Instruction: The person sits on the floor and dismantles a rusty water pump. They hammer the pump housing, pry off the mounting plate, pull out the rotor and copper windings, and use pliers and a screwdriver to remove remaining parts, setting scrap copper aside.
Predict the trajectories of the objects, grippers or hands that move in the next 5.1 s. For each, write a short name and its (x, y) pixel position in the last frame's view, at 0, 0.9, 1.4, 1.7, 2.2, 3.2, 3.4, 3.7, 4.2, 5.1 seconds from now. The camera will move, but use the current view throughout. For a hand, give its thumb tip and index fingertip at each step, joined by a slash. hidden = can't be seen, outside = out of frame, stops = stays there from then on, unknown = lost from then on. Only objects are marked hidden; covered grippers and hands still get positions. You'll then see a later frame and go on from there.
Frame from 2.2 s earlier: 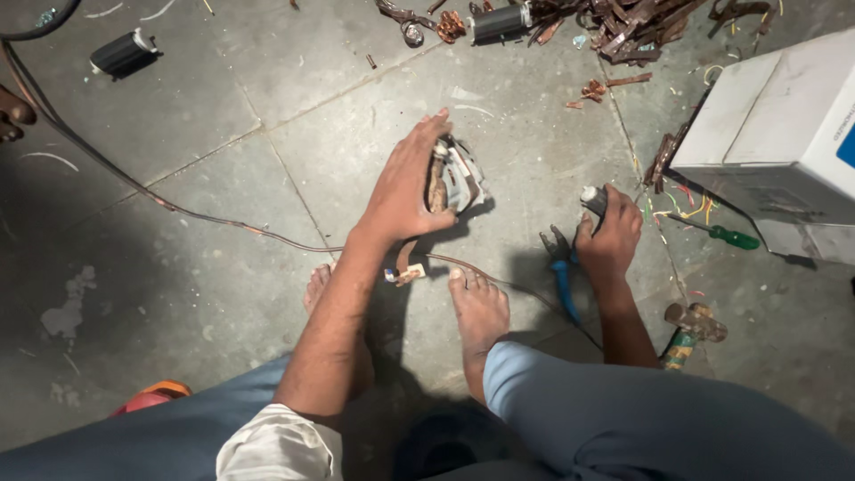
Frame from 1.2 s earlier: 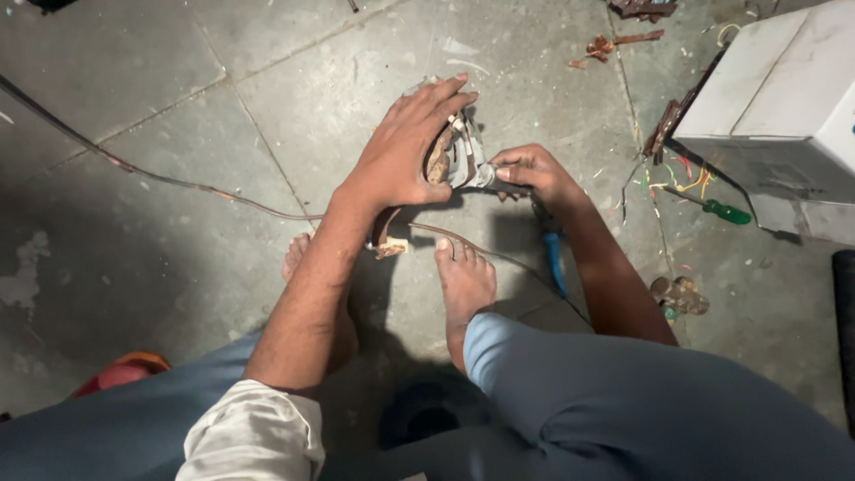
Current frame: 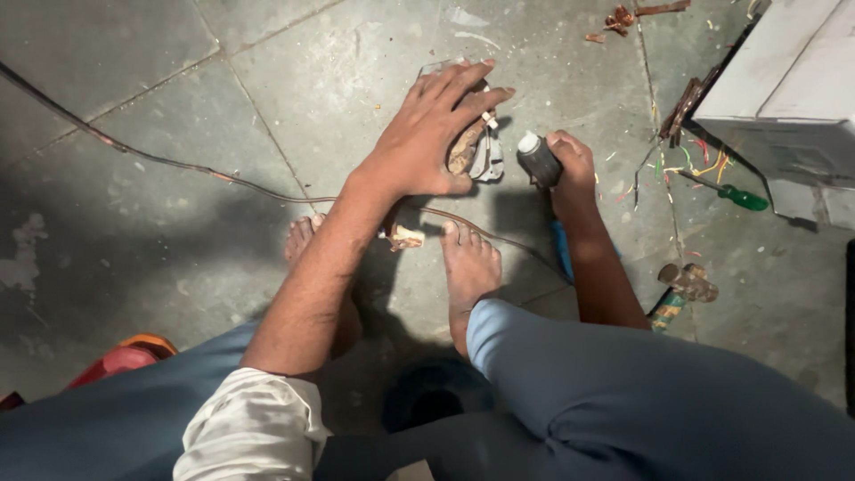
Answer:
rusty metal pump motor: (468, 136) (462, 133) (467, 133) (467, 131) (473, 129) (463, 118) (463, 119) (464, 119) (463, 119) (461, 126)
black cylinder with white ends: (538, 158) (519, 156) (523, 156) (523, 155) (525, 154) (523, 152) (523, 152) (527, 151) (527, 150) (506, 158)
left hand: (467, 188)/(508, 90) (452, 181)/(492, 78) (468, 180)/(506, 82) (468, 174)/(502, 76) (475, 173)/(503, 75) (483, 173)/(512, 81) (489, 173)/(514, 81) (494, 168)/(516, 82) (498, 168)/(516, 81) (457, 176)/(492, 86)
right hand: (554, 141)/(541, 152) (506, 177)/(509, 139) (509, 178)/(510, 137) (511, 174)/(514, 135) (513, 169)/(520, 138) (510, 166)/(516, 136) (515, 166)/(516, 135) (519, 165)/(517, 134) (524, 163)/(520, 132) (497, 173)/(494, 138)

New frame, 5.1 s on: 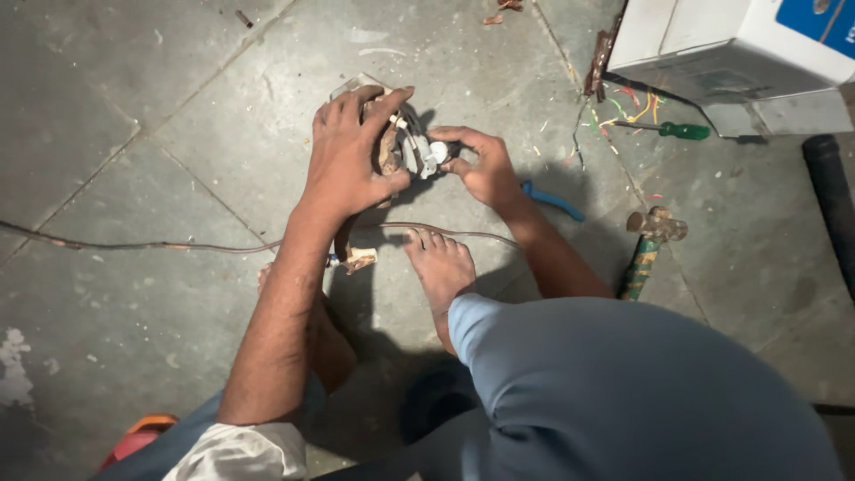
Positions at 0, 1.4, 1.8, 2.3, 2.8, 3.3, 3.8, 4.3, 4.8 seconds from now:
rusty metal pump motor: (391, 136) (359, 149) (355, 147) (375, 149) (367, 146) (372, 154) (388, 159) (389, 158) (409, 168)
black cylinder with white ends: (448, 152) (437, 177) (441, 199) stops
black cylinder with white ends: hidden hidden hidden hidden outside (549, 104) (570, 146) (535, 113) (568, 153)
left hand: (403, 183)/(407, 92) (364, 179)/(341, 89) (351, 188)/(330, 82) (365, 190)/(377, 91) (412, 179)/(435, 126) (409, 176)/(424, 124) (396, 204)/(418, 136) (405, 199)/(420, 132) (399, 201)/(420, 141)
right hand: (446, 169)/(433, 137) (439, 190)/(441, 153) (538, 162)/(562, 125) (486, 50)/outside outside (554, 90)/(543, 94) (556, 152)/(589, 125) (524, 107)/(533, 108) (495, 200)/(488, 199)

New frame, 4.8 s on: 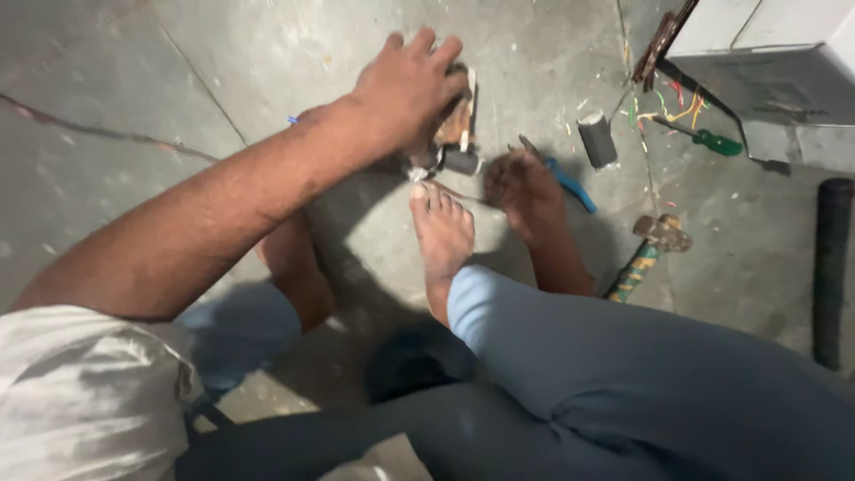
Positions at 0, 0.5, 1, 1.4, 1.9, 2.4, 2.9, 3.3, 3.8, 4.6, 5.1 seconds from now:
rusty metal pump motor: (434, 114) (409, 73) (376, 59) (378, 55) (403, 66) (432, 69) (434, 77) (428, 90) (408, 129) (327, 128) (308, 155)
black cylinder with white ends: (461, 162) (455, 152) (454, 131) (434, 121) (462, 111) (473, 117) (464, 131) (476, 140) (526, 138) (515, 143) (507, 164)
left hand: (415, 147)/(452, 86) (404, 129)/(408, 25) (373, 94)/(354, 1) (383, 95)/outside (418, 119)/(396, 22) (447, 116)/(426, 24) (445, 108)/(429, 24) (444, 135)/(441, 57) (376, 184)/(428, 140) (240, 154)/(307, 125) (298, 222)/(283, 92)
right hand: (514, 169)/(507, 166) (459, 172)/(476, 146) (439, 144)/(456, 119) (418, 138)/(433, 112) (452, 125)/(479, 104) (467, 126)/(489, 118) (454, 144)/(477, 127) (466, 143)/(491, 130) (495, 135)/(525, 127) (484, 141)/(511, 136) (473, 161)/(502, 153)

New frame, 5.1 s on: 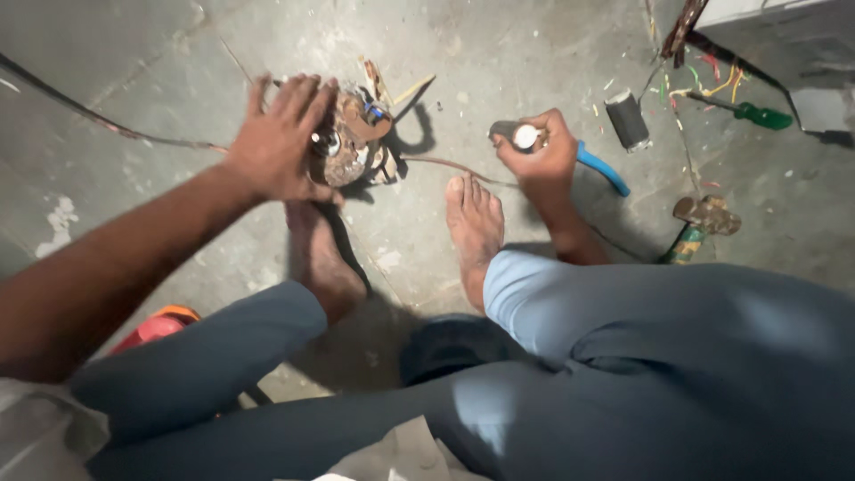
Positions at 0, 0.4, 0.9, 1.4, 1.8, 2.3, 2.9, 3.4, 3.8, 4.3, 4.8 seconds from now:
rusty metal pump motor: (342, 138) (350, 129) (386, 18) (428, 29) (439, 39) (443, 31) (439, 33) (445, 35) (449, 37) (450, 40) (450, 45)
black cylinder with white ends: (529, 138) (496, 147) (490, 116) (490, 71) (478, 83) (478, 84) (482, 87) (479, 87) (481, 90) (482, 94) hidden
left hand: (334, 201)/(320, 81) (337, 187)/(339, 71) (396, 82)/outside (435, 90)/outside (447, 95)/outside (439, 83)/outside (436, 92)/outside (444, 92)/outside (447, 88)/outside (444, 104)/outside (442, 102)/outside
right hand: (497, 139)/(525, 129) (471, 147)/(487, 119) (464, 115)/(495, 108) (472, 72)/(501, 61) (476, 88)/(488, 68) (476, 88)/(489, 68) (467, 82)/(490, 72) (481, 86)/(494, 69) (485, 92)/(495, 75) (484, 98)/(499, 71) (542, 97)/(537, 87)

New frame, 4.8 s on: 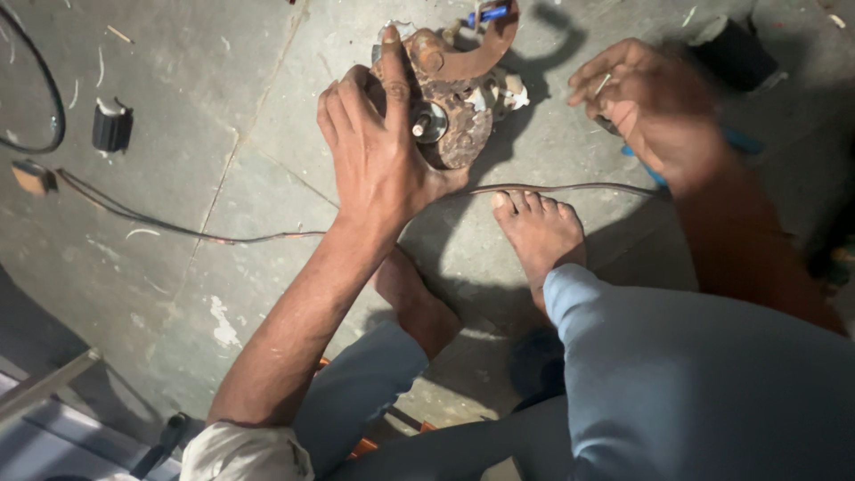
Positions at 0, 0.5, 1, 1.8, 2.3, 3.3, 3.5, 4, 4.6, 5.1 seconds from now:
right hand: (595, 86)/(586, 75) (516, 91)/(521, 71) (517, 107)/(525, 94) (518, 108)/(535, 105) (523, 112)/(542, 86) (514, 111)/(521, 99) (512, 117)/(529, 94) (508, 117)/(530, 86) (513, 121)/(528, 93) (519, 112)/(525, 92)

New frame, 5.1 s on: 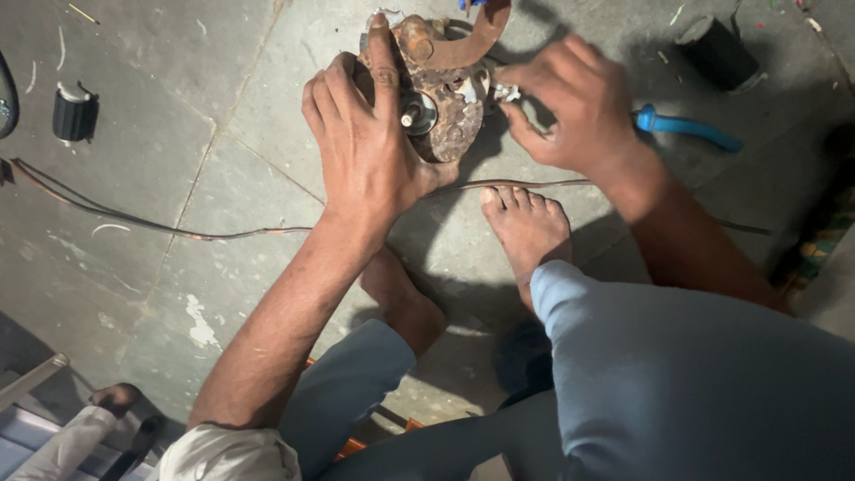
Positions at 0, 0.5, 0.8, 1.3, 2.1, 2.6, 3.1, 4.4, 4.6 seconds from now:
rusty metal pump motor: (436, 95) (436, 95) (435, 95) (437, 94) (436, 94) (435, 95) (436, 94) (457, 94) (456, 93)
left hand: (453, 151)/(373, 28) (452, 152)/(373, 22) (454, 155)/(372, 24) (452, 149)/(372, 24) (452, 151)/(373, 21) (439, 153)/(371, 33) (440, 156)/(373, 32) (483, 162)/(378, 30) (482, 167)/(374, 34)
right hand: (509, 105)/(516, 84) (510, 104)/(523, 88) (511, 102)/(521, 87) (512, 100)/(513, 91) (505, 99)/(515, 91) (772, 14)/(793, 8) outside (576, 81)/(577, 50) (561, 83)/(562, 53)

